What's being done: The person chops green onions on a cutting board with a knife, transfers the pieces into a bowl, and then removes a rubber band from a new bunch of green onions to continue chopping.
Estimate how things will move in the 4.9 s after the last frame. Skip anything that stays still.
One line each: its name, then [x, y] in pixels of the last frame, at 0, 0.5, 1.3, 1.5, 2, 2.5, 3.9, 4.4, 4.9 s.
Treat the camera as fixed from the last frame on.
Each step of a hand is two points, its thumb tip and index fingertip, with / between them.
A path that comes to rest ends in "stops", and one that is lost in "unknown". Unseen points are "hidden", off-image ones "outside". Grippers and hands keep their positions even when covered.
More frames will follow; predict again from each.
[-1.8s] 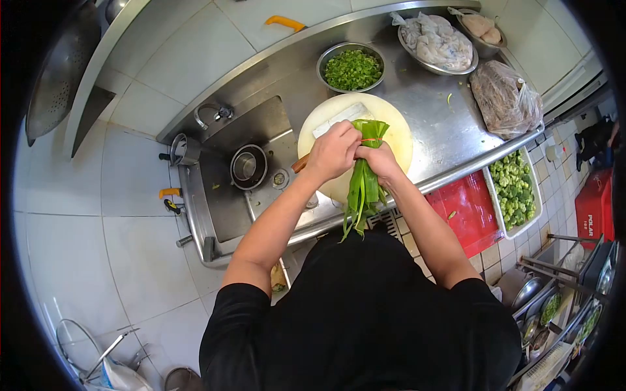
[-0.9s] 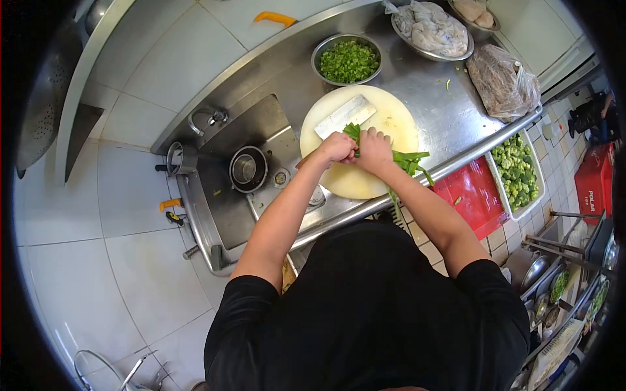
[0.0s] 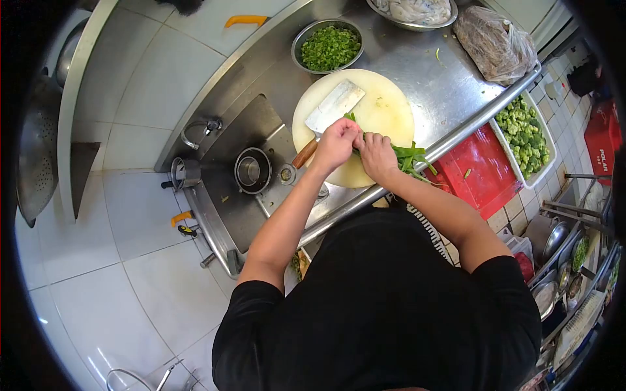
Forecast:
bunch of green onions: [381, 149] [373, 148] [375, 146] [372, 146] [377, 143] [374, 145] [362, 141] [364, 147] [364, 147]
left hand: [355, 127]/[358, 131] [359, 165]/[362, 159] [363, 162]/[363, 152] [360, 181]/[359, 172] [371, 137]/[368, 133] [339, 141]/[337, 140] [258, 295]/[246, 292] [252, 238]/[245, 234] [258, 222]/[259, 221]
right hand: [367, 152]/[364, 134] [366, 156]/[367, 135] [365, 157]/[369, 137] [366, 156]/[370, 137] [366, 156]/[370, 137] [362, 156]/[372, 134] [362, 162]/[376, 115] outside unknown

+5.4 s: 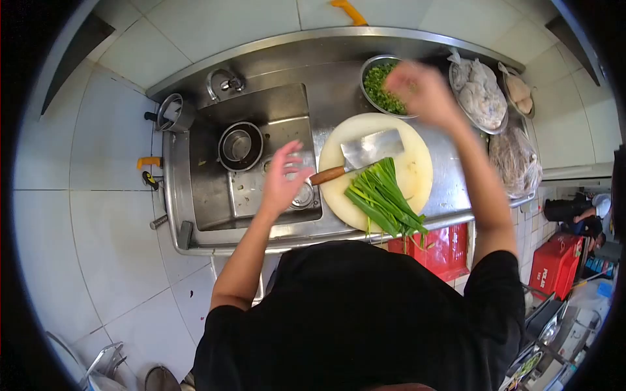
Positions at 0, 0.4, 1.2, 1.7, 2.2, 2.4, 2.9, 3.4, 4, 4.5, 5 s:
bunch of green onions: [385, 198] [385, 198] [385, 198] [390, 192] [390, 196] [407, 197] [422, 190] [422, 186] [394, 215] [403, 193] [399, 200]
yellow rubber band: hidden [385, 190] [354, 184] [369, 167] [357, 183] [370, 200] [396, 188] [393, 175] [393, 203] [394, 199] hidden
left hand: [308, 165]/[302, 152] [358, 178]/[364, 182] [325, 209]/[328, 183] [338, 196]/[342, 166] [344, 180]/[358, 154] [345, 191]/[354, 165] [403, 197]/[417, 193] [407, 192]/[412, 152] [390, 225]/[410, 199] [382, 222]/[384, 213] [389, 180]/[392, 179]
right hand: [396, 88]/[395, 83] [423, 194]/[418, 198] [352, 213]/[396, 171] [379, 186]/[392, 177] [380, 200]/[386, 183] [397, 201]/[403, 183] [413, 183]/[420, 170] [408, 187]/[413, 169] [379, 216]/[384, 197] [394, 187]/[407, 176] [400, 198]/[402, 181]

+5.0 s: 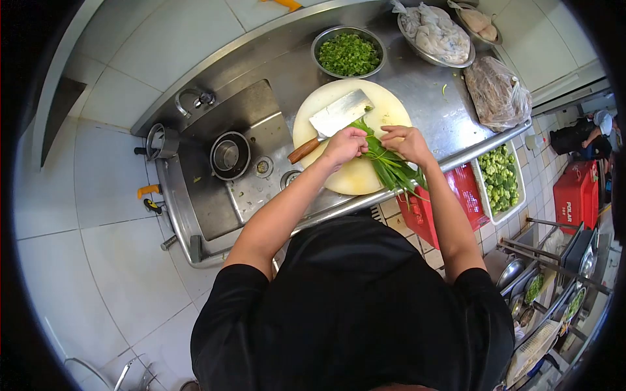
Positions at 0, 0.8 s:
left hand: [364, 139]/[369, 138] [366, 159]/[379, 144]
right hand: [381, 154]/[380, 137] [386, 156]/[381, 150]

